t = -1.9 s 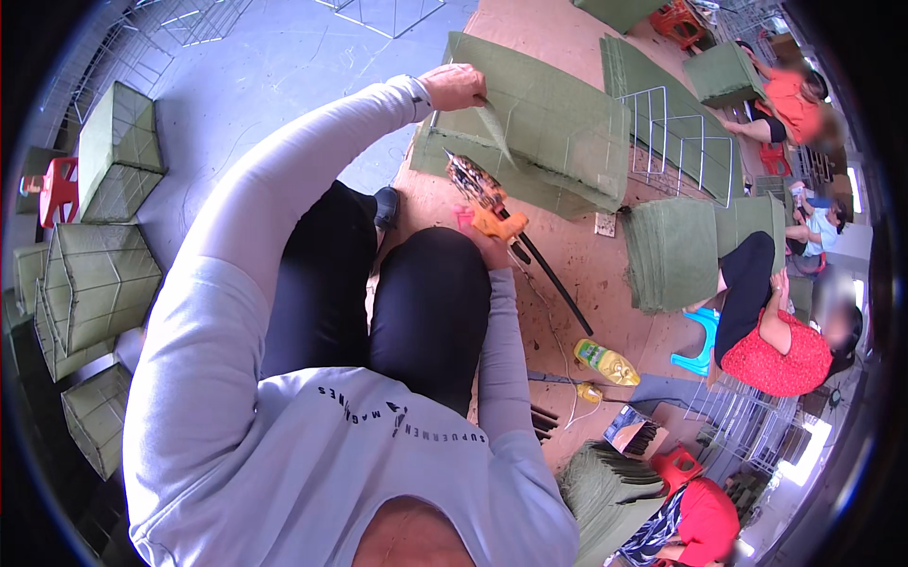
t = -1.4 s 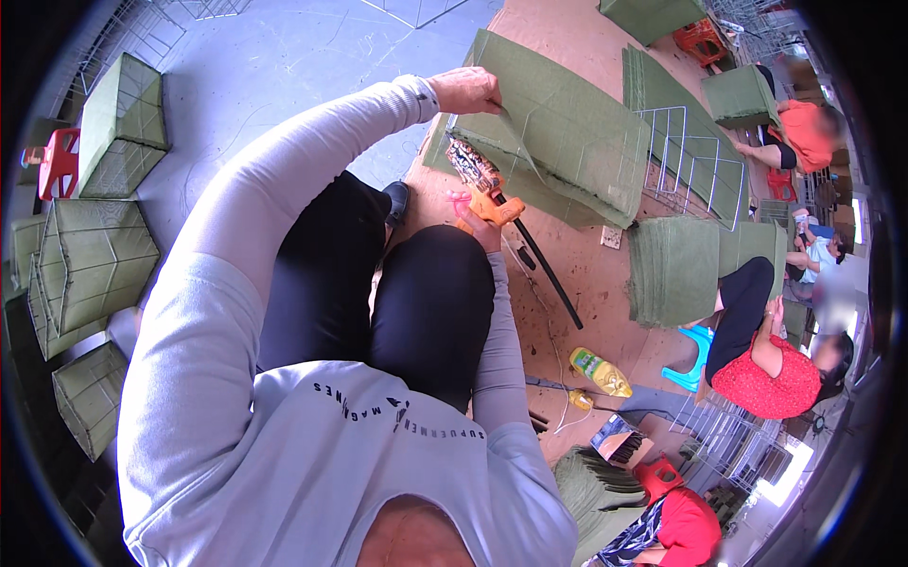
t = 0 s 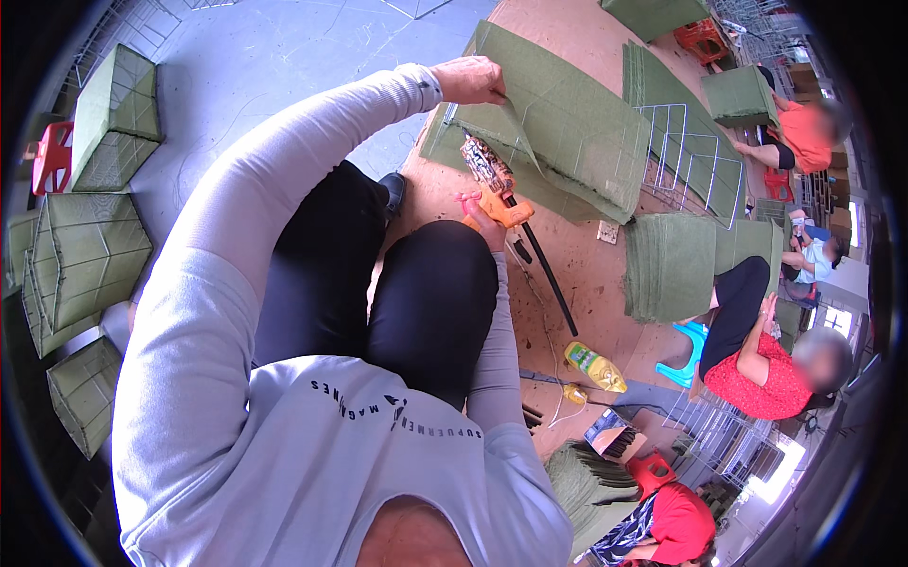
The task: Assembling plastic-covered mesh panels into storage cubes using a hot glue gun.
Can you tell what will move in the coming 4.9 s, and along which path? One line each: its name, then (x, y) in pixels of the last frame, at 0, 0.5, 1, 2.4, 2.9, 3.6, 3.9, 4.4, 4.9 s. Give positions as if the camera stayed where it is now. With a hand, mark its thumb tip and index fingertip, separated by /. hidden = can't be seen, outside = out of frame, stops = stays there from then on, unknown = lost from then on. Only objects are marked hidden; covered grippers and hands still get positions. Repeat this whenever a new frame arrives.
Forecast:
orange hot glue gun: (497, 191) (496, 189) (493, 189) (499, 190) (507, 199) (517, 205) (522, 209) (528, 213) (538, 220)
right hand: (468, 201)/(470, 195) (467, 199)/(469, 195) (468, 199)/(468, 198) (469, 202)/(472, 201) (477, 206)/(478, 206) (487, 210)/(492, 206) (493, 211)/(500, 206) (497, 214)/(504, 209) (508, 218)/(514, 215)

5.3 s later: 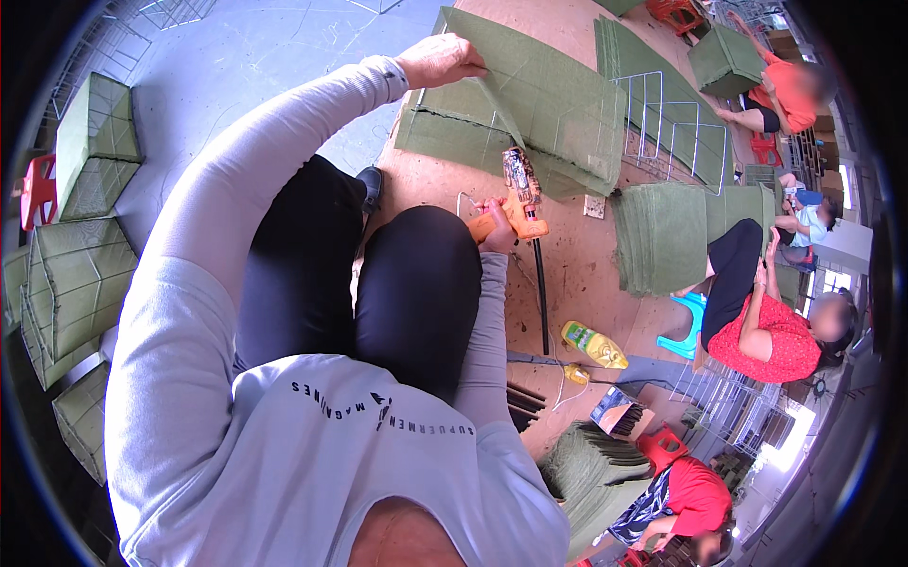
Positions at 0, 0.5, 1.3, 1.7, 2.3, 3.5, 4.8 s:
orange hot glue gun: (521, 203) (516, 203) (514, 201) (504, 197) (513, 207) (512, 215) (550, 283)
green mesh-covered wire frame: (522, 102) (520, 99) (519, 97) (519, 100) (525, 103) (540, 112) (540, 108)
left hand: (480, 73)/(480, 68) (485, 75)/(483, 69) (486, 74)/(484, 69) (486, 76)/(484, 70) (481, 74)/(480, 69) (469, 78)/(469, 72) (406, 120)/(419, 115)
right hand: (490, 200)/(497, 198) (486, 199)/(493, 197) (485, 198)/(491, 196) (473, 197)/(478, 194) (484, 204)/(487, 203) (488, 206)/(488, 204) (539, 279)/(541, 282)

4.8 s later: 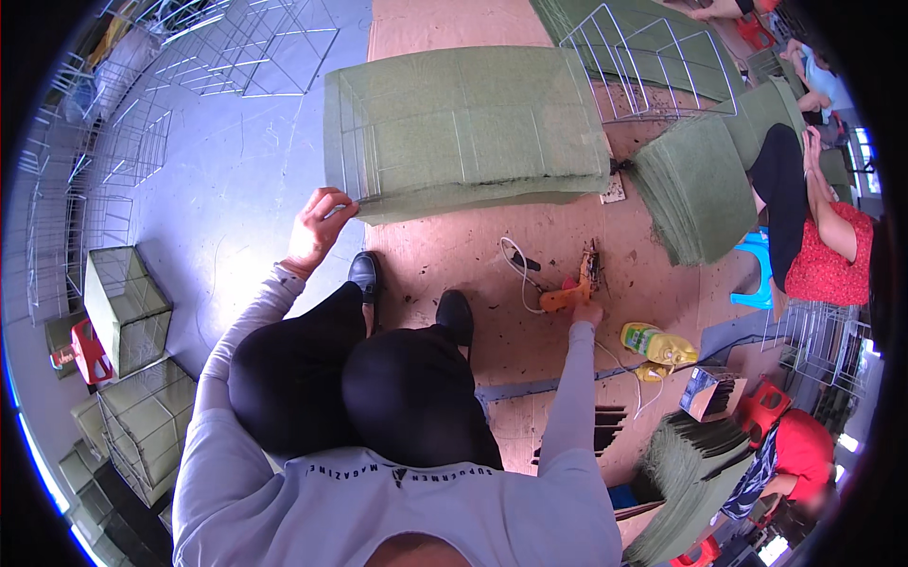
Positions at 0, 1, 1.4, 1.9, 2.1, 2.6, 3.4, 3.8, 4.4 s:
orange hot glue gun: (582, 285) (521, 288) stops
green mesh-covered wire frame: (465, 128) (436, 129) (434, 131) (439, 131) (435, 133) (442, 134) (436, 128) stops
left hand: (339, 218)/(346, 209) (340, 241)/(346, 224) (341, 243)/(350, 226) (341, 242)/(350, 224) (340, 243)/(346, 228) (340, 246)/(348, 229) (345, 241)/(354, 222) (344, 246)/(347, 231) (348, 230)/(339, 236)
right hand: (570, 283)/(574, 284) (466, 214)/(481, 129) unknown

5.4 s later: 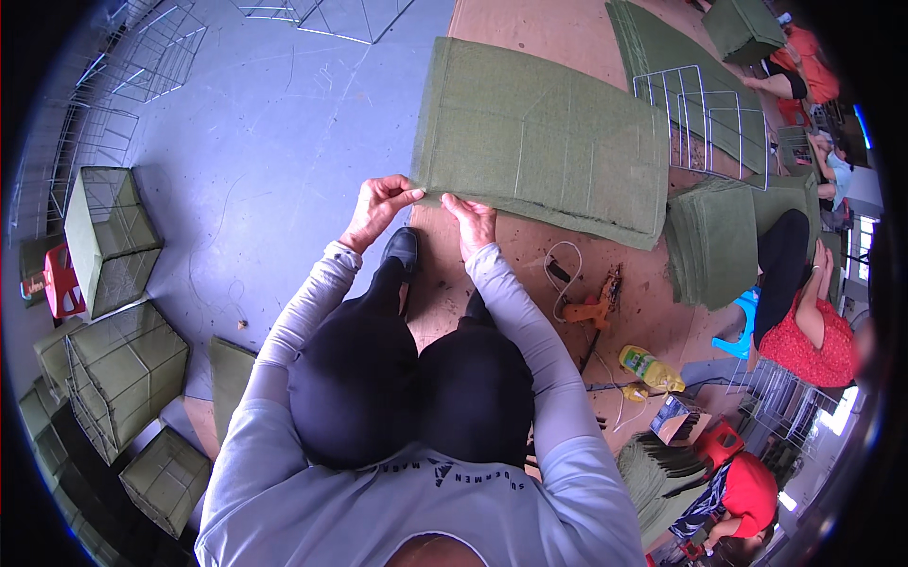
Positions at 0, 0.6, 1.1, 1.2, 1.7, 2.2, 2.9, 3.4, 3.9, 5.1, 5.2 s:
left hand: (418, 194)/(415, 198) (415, 196)/(412, 199) (450, 198)/(455, 146) unknown
right hand: (443, 199)/(446, 191) (437, 194)/(440, 189) (432, 192)/(437, 179) (433, 191)/(438, 177) (451, 192)/(447, 190) (449, 192)/(448, 187) (465, 191)/(463, 188) (462, 191)/(459, 190) (482, 192)/(480, 192) (467, 196)/(463, 193) (476, 199)/(472, 196)

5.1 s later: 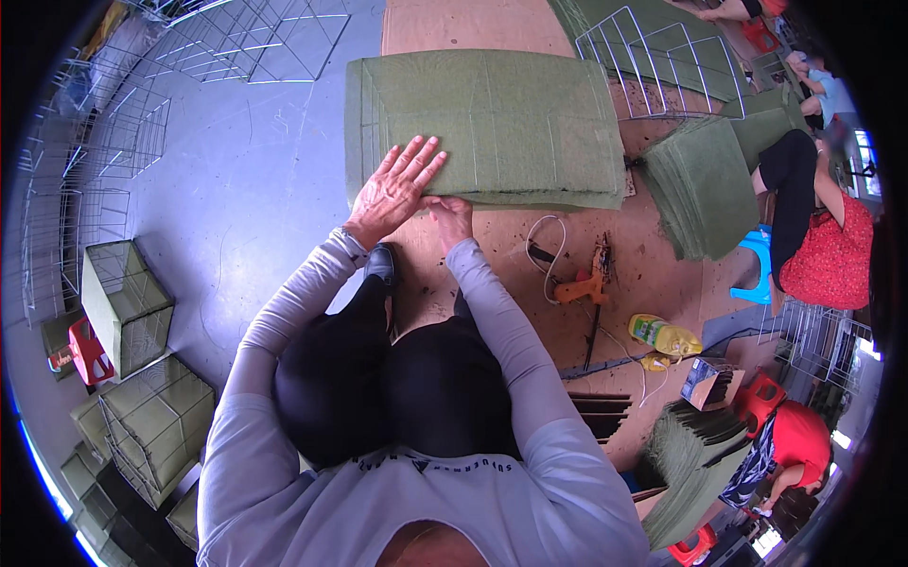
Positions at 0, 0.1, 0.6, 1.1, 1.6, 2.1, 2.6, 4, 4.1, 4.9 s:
left hand: (437, 205)/(444, 151) (434, 205)/(443, 153) (432, 205)/(443, 153) (443, 202)/(453, 155) (445, 205)/(449, 150) (454, 198)/(468, 154) (462, 206)/(470, 153) (452, 191)/(473, 149) (458, 192)/(473, 148) (477, 202)/(480, 145)
right hand: (424, 201)/(421, 199) (432, 201)/(429, 200) (440, 192)/(439, 192) (439, 197)/(437, 196) (453, 193)/(451, 191) (461, 196)/(456, 196) (459, 192)/(456, 190) (469, 185)/(470, 188) stops

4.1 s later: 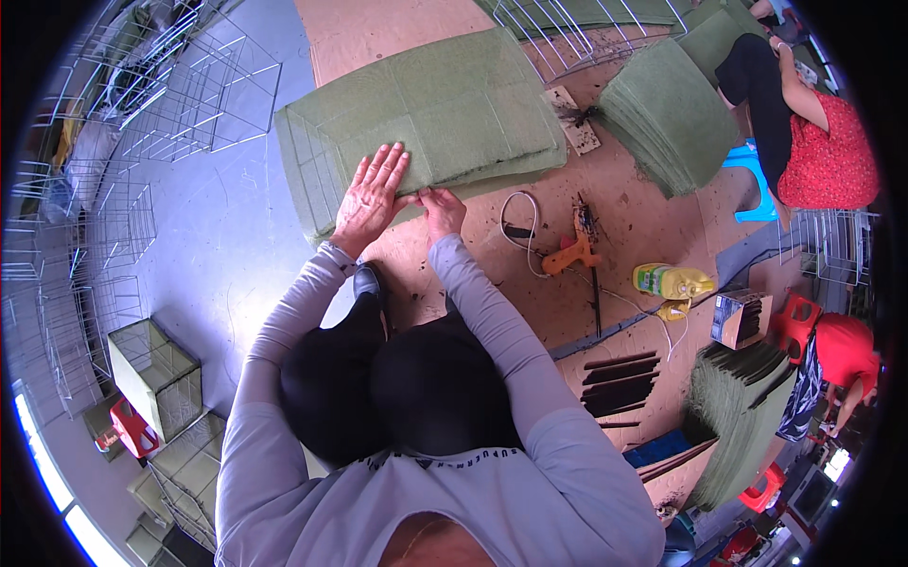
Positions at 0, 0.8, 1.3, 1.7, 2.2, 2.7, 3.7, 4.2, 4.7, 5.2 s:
left hand: (408, 198)/(408, 152) (425, 201)/(410, 148) (420, 195)/(425, 152) (423, 199)/(424, 152) (425, 197)/(422, 152) (439, 193)/(429, 144) (438, 188)/(450, 148) (443, 187)/(451, 149) unknown
right hand: (420, 187)/(423, 190) (419, 191)/(421, 192) (430, 195)/(433, 193) (428, 189)/(432, 194) (430, 191)/(430, 195) (428, 191)/(430, 193) (436, 189)/(435, 194) (447, 187)/(447, 188) (465, 178)/(465, 179) (468, 170)/(474, 161)

